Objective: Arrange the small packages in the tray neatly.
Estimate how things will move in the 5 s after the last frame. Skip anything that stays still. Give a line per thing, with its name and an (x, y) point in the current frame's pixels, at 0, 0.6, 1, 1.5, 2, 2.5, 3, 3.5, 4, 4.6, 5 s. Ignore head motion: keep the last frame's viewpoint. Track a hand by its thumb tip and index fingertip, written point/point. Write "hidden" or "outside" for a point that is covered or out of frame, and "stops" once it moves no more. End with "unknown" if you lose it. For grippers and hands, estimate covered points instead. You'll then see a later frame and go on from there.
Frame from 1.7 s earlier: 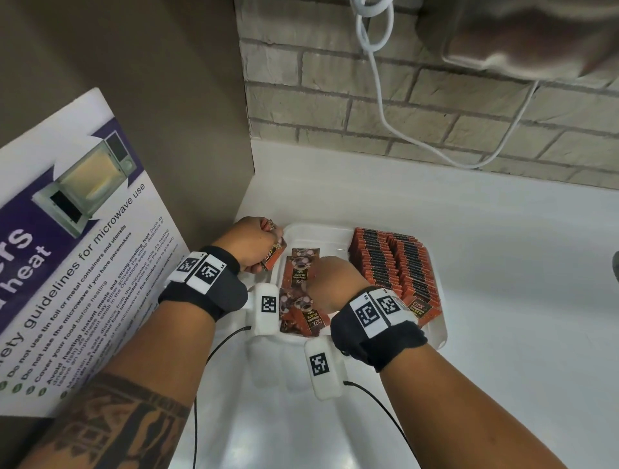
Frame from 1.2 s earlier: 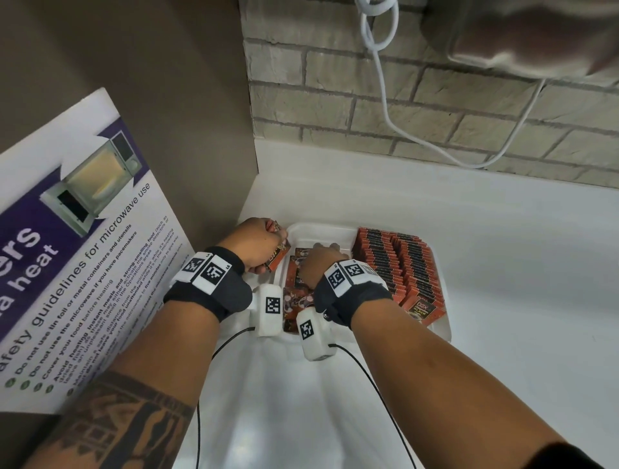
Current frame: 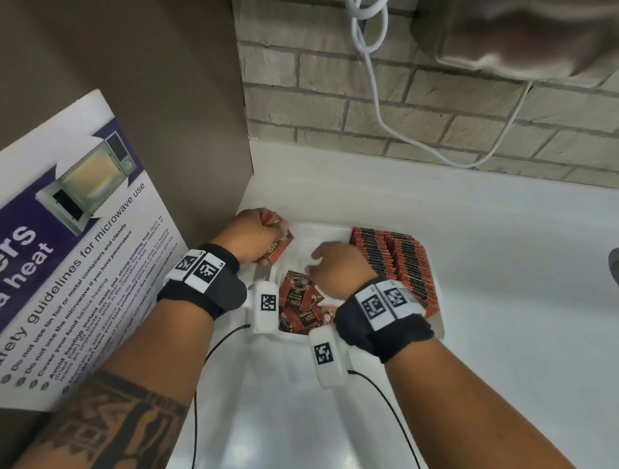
bunch of orange coffee sachets: (277, 242) (320, 219) (322, 212) (312, 204) (317, 207) (301, 220) (304, 215) (308, 211) (311, 206) (305, 224) hidden
orange coffee sachet: hidden hidden hidden (337, 206) (343, 214) (337, 231) (335, 237) (337, 236) (345, 235) hidden hidden
orange coffee sachet: hidden hidden hidden hidden hidden hidden hidden hidden (326, 210) (336, 229) (334, 236)
left hand: (287, 223)/(288, 227) (336, 215)/(335, 201) (340, 231)/(339, 207) (338, 217)/(334, 200) (346, 229)/(339, 203) (308, 232)/(310, 220) (320, 265)/(321, 269) (321, 266)/(323, 268) (343, 225)/(344, 216) (319, 241)/(309, 249) (327, 260)/(326, 262)
right hand: (310, 262)/(315, 256) (337, 215)/(341, 206) (344, 206)/(338, 203) (333, 215)/(338, 195) (345, 200)/(347, 202) (347, 215)/(344, 219) (350, 226)/(346, 231) (346, 226)/(340, 221) (334, 211)/(338, 207) (353, 218)/(349, 220) (351, 231)/(346, 230)

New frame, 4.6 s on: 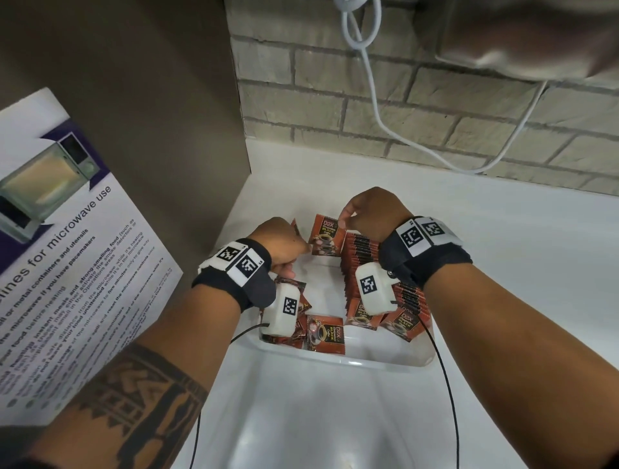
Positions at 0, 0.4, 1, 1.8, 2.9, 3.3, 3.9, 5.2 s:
orange coffee sachet: hidden hidden hidden (327, 236) (326, 242) (327, 245) (328, 251) hidden
orange coffee sachet: hidden hidden hidden hidden hidden (324, 227) (324, 220) (324, 241)
left hand: (308, 247)/(298, 255) (317, 267)/(317, 268) (321, 266)/(320, 270) (310, 237)/(298, 240) (322, 269)/(317, 272) (331, 247)/(338, 234) (332, 243)/(327, 225) (321, 266)/(315, 271)
right hand: (345, 224)/(341, 226) (344, 237)/(339, 235) (340, 223)/(338, 224) (343, 219)/(338, 224) (340, 234)/(334, 231) (328, 213)/(330, 213) (329, 205)/(330, 208) (338, 237)/(328, 240)

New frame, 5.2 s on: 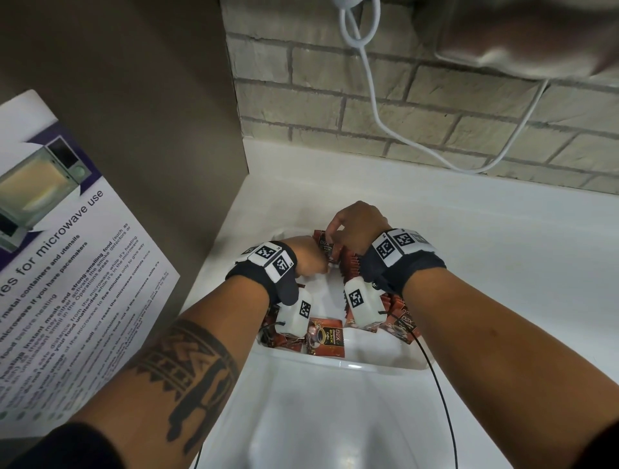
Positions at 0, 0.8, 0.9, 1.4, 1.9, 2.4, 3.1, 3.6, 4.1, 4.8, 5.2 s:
pile of loose orange coffee sachets: (305, 338) (305, 338) (305, 338) (305, 338) (284, 338) (279, 347) (284, 385) stops
bunch of orange coffee sachets: hidden hidden hidden hidden hidden hidden (303, 284) (334, 264) (338, 265) (323, 254) (328, 254)
left hand: (320, 268)/(314, 273) (322, 269)/(317, 270) (321, 266)/(317, 268) (293, 300)/(314, 291) (281, 299)/(301, 283) (275, 292)/(289, 290) (288, 253)/(295, 261) (292, 287)/(298, 269) (281, 285)/(283, 277) (310, 266)/(335, 252) (317, 235)/(343, 249)
right hand: (337, 238)/(327, 242) (346, 212)/(335, 217) (346, 216)/(333, 220) (322, 330)/(314, 300) (320, 321)/(309, 308) (296, 316)/(300, 315) (307, 292)/(309, 271) (334, 262)/(341, 256) (336, 261)/(343, 255) (322, 245)/(332, 253) (325, 246)/(339, 239)

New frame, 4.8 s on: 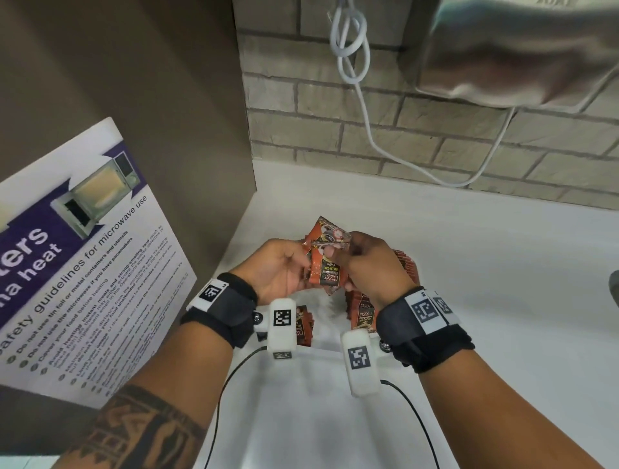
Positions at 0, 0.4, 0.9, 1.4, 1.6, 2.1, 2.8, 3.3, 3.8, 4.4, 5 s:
bunch of orange coffee sachets: (326, 254) (331, 255) (328, 263) (333, 252) (335, 249) (329, 250) (333, 246) (340, 242) (335, 240) (355, 235) (362, 252)
left hand: (316, 263)/(337, 253) (321, 238)/(344, 251) (326, 237)/(336, 250) (331, 247)/(339, 227) (340, 257)/(340, 231) (341, 258)/(335, 229) (335, 245)/(336, 222) (337, 244)/(340, 235) (340, 248)/(333, 232) (357, 260)/(362, 214) (363, 275)/(378, 207)
right hand: (326, 247)/(334, 254) (328, 247)/(340, 242) (335, 263)/(339, 242) (360, 253)/(365, 246) (343, 261)/(358, 259) (357, 237)/(365, 231) (348, 265)/(343, 247) (356, 235)/(355, 226) (339, 225)/(349, 216) (354, 233)/(346, 222) (342, 247)/(335, 242)

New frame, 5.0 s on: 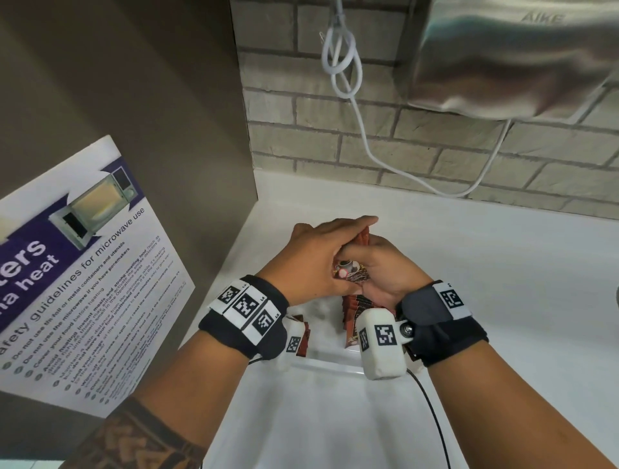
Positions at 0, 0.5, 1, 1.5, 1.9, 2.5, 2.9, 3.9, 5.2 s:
bunch of orange coffee sachets: (354, 263) (335, 240) (320, 238) (310, 238) (289, 250) hidden hidden (305, 254) hidden
orange coffee sachet: hidden hidden hidden (328, 239) (327, 256) (323, 261) (324, 261) (332, 268) hidden
orange coffee sachet: hidden hidden hidden hidden hidden hidden hidden (320, 242) (323, 262)
left hand: (356, 286)/(371, 218) (354, 272)/(338, 185) (339, 244)/(342, 226) (339, 261)/(337, 236) (310, 264)/(300, 260) (320, 292)/(314, 293) (321, 292)/(314, 294) (329, 262)/(329, 259) (325, 291)/(321, 293)
right hand: (335, 257)/(327, 253) (338, 254)/(336, 249) (349, 224)/(354, 213) (334, 229)/(335, 226) (335, 239)/(334, 239) (330, 266)/(332, 264) (338, 261)/(329, 258) (329, 229)/(329, 229) (336, 254)/(335, 257)

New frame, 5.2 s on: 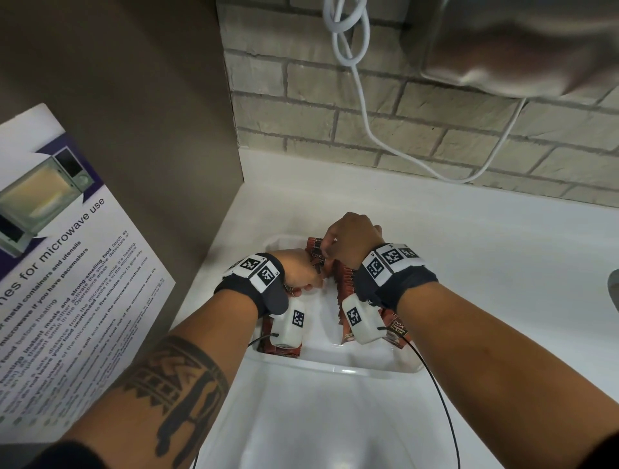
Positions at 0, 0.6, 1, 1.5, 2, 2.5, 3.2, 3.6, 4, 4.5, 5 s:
bunch of orange coffee sachets: hidden (304, 251) (295, 238) hidden hidden hidden hidden hidden hidden hidden hidden
orange coffee sachet: (317, 252) (325, 262) (325, 262) hidden hidden hidden hidden hidden hidden hidden hidden
orange coffee sachet: hidden hidden (311, 238) (319, 256) (319, 254) (322, 257) hidden hidden hidden hidden hidden
orange coffee sachet: hidden hidden hidden hidden hidden hidden (313, 239) (319, 259) (318, 254) (323, 260) (325, 261)
left hand: (320, 284)/(315, 285) (314, 274)/(321, 269) (328, 252)/(327, 247) (321, 283)/(312, 284) (322, 286)/(315, 285) (317, 289)/(313, 290) (328, 264)/(331, 256) (299, 278)/(283, 282) (313, 289)/(313, 285) (313, 287)/(313, 286) (315, 282)/(311, 285)
right hand: (332, 244)/(330, 248) (324, 238)/(325, 240) (320, 228)/(322, 231) (329, 250)/(326, 253) (332, 255)/(326, 261) (339, 245)/(329, 249) (319, 228)/(321, 228) (323, 252)/(324, 253) (327, 257)/(340, 252) (333, 250)/(329, 254) (340, 235)/(333, 240)

